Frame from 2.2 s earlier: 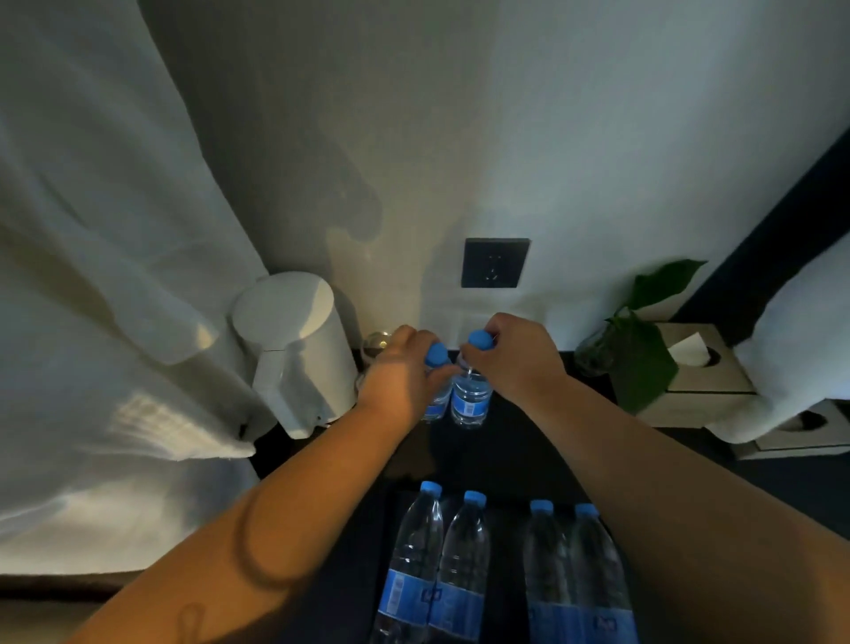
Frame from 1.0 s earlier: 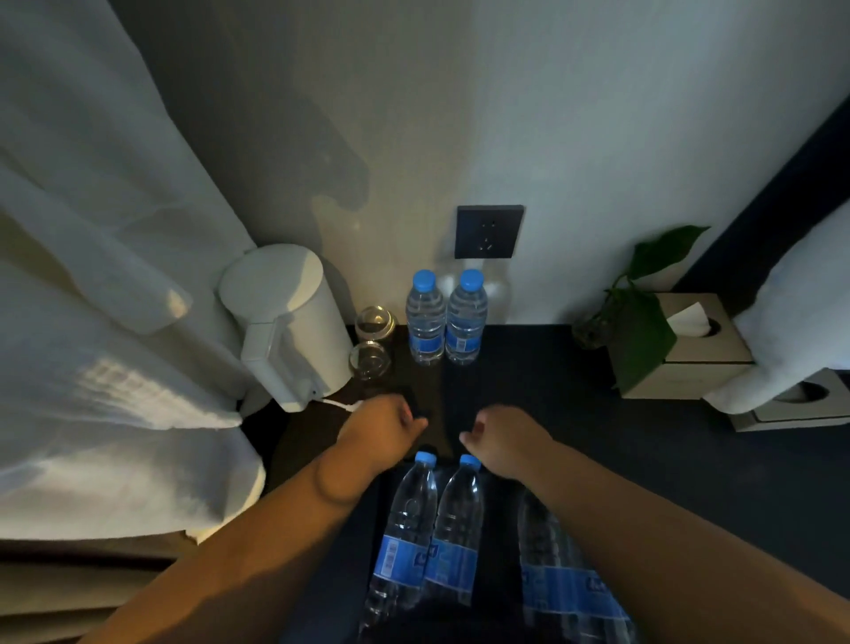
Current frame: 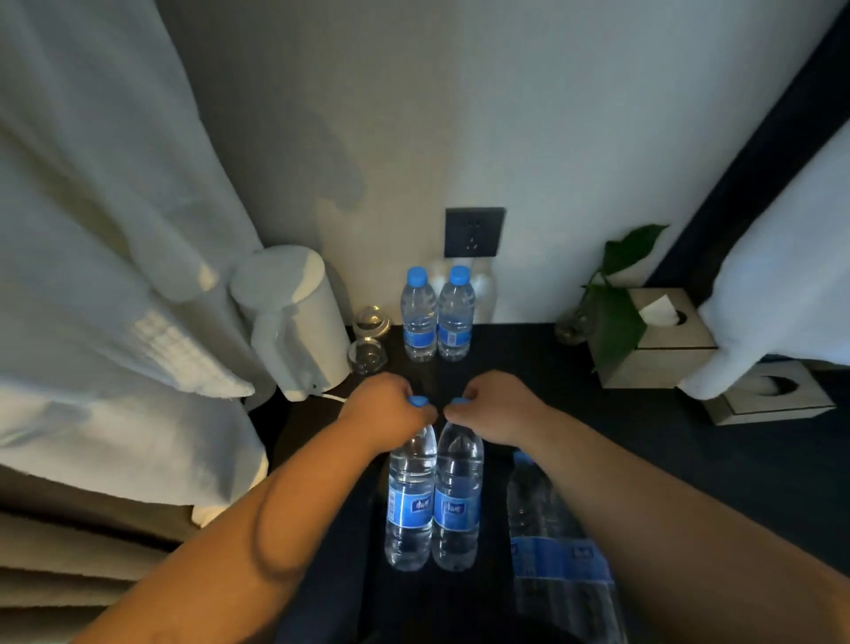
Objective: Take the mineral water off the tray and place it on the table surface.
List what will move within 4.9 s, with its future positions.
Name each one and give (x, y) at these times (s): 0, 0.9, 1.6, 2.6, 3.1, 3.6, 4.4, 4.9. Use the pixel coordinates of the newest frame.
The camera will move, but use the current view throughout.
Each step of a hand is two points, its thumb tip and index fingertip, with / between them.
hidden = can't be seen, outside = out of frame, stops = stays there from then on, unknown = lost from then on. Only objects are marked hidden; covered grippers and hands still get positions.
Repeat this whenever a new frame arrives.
blue-capped water bottle: (412, 491) (421, 356) (417, 341) stops
blue-capped water bottle: (458, 491) (500, 335) (494, 318) (486, 320) stops
blue-capped water bottle: (537, 544) (537, 544) (537, 544) (533, 546) (517, 501) (472, 388) (454, 358) (454, 358)
blue-capped water bottle: (584, 558) (584, 558) (584, 558) (590, 553) (568, 496) (515, 380) (497, 357) (497, 357)
left hand: (434, 410)/(410, 416) (424, 312)/(411, 319) (428, 335)/(396, 324) (539, 457)/(521, 469) (525, 422)/(493, 433) (483, 349)/(465, 355) (431, 271)/(417, 251) (423, 266)/(419, 262)
right hand: (447, 412)/(467, 423) (495, 301)/(505, 301) (492, 309)/(510, 294) (545, 461)/(566, 470) (539, 418)/(556, 424) (507, 349)/(525, 349) (458, 275)/(462, 250) (465, 273)/(456, 265)

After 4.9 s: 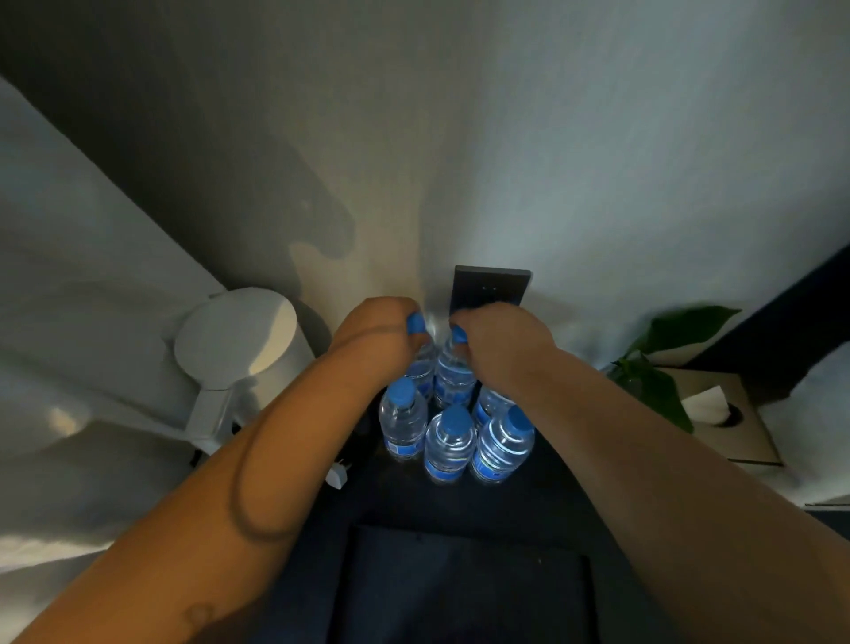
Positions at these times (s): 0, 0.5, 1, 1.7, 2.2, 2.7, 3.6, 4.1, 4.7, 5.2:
blue-capped water bottle: (490, 402) (490, 402) (490, 402) (490, 402) (490, 402) (490, 402) (490, 402) (490, 402) (496, 390) (501, 376)
left hand: (422, 330)/(418, 321) (428, 330)/(413, 325) (432, 331)/(422, 322) (425, 336)/(422, 318) (427, 338)/(426, 327) (424, 336)/(425, 316) (422, 339)/(422, 331) (423, 339)/(429, 327) (436, 335)/(431, 308) (464, 341)/(468, 325)
right hand: (472, 344)/(463, 331) (475, 333)/(458, 317) (475, 336)/(459, 315) (453, 331)/(462, 319) (467, 338)/(463, 320) (468, 341)/(466, 316) (453, 339)/(469, 324) (455, 339)/(466, 320) (492, 372)/(515, 344) (507, 341)/(520, 334)

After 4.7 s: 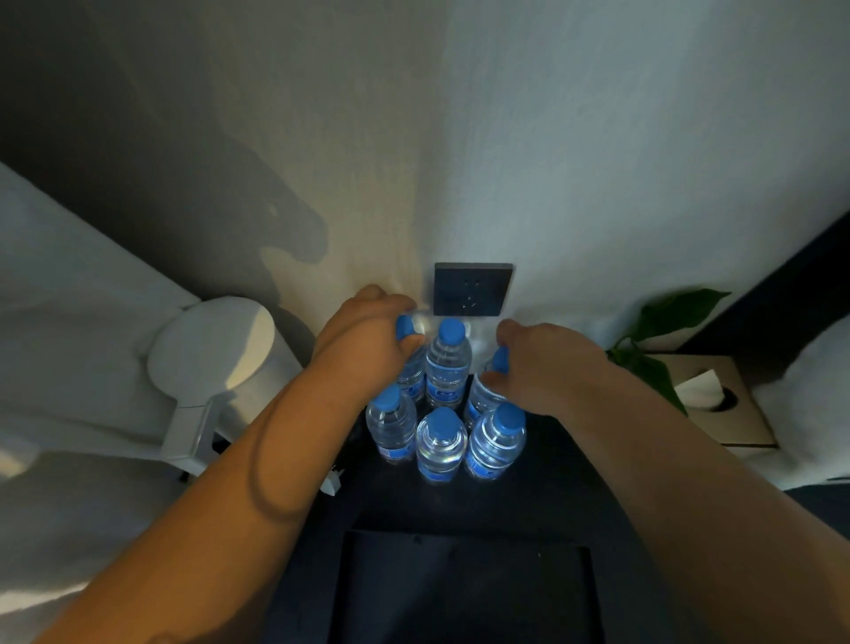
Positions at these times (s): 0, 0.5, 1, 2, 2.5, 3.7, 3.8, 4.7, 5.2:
blue-capped water bottle: (412, 369) (406, 377) (399, 385) stops
blue-capped water bottle: (486, 388) (491, 373) (495, 370) (489, 380) (502, 362) stops
left hand: (420, 335)/(414, 307) (450, 340)/(453, 323) (448, 341)/(450, 330) (444, 342)/(451, 323) (397, 410)/(400, 383) (400, 416)/(382, 397) (396, 415)/(393, 381) (400, 410)/(387, 398) (399, 410)/(387, 390)
right hand: (480, 369)/(503, 339) (494, 337)/(508, 329) (491, 335)/(504, 320) (477, 346)/(492, 335) (433, 435)/(446, 403) (446, 421)/(449, 396) (447, 420)/(451, 395) (436, 425)/(444, 401) (433, 415)/(441, 394)

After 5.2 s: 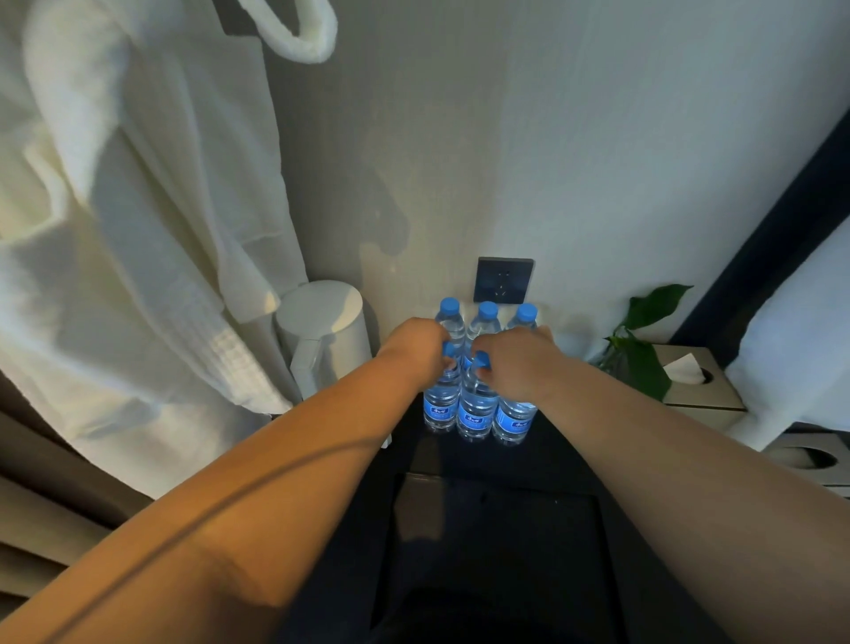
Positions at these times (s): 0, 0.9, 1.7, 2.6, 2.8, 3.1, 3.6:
blue-capped water bottle: (442, 393) (443, 375) (444, 373) (449, 397) stops
blue-capped water bottle: (477, 400) (478, 381) stops
blue-capped water bottle: (514, 417) (514, 417) (514, 417) (512, 391) (512, 388) stops
left hand: (450, 358)/(440, 347) (445, 343)/(442, 341) (451, 339)/(444, 339) (467, 352)/(481, 336) (459, 359)/(483, 329) (455, 363)/(483, 328) (448, 367)/(485, 326)
right hand: (474, 363)/(479, 352) (479, 341)/(488, 339) (478, 341)/(484, 332) (521, 355)/(529, 351) (520, 352)/(528, 349) (521, 346)/(522, 331) (521, 348)/(521, 327)

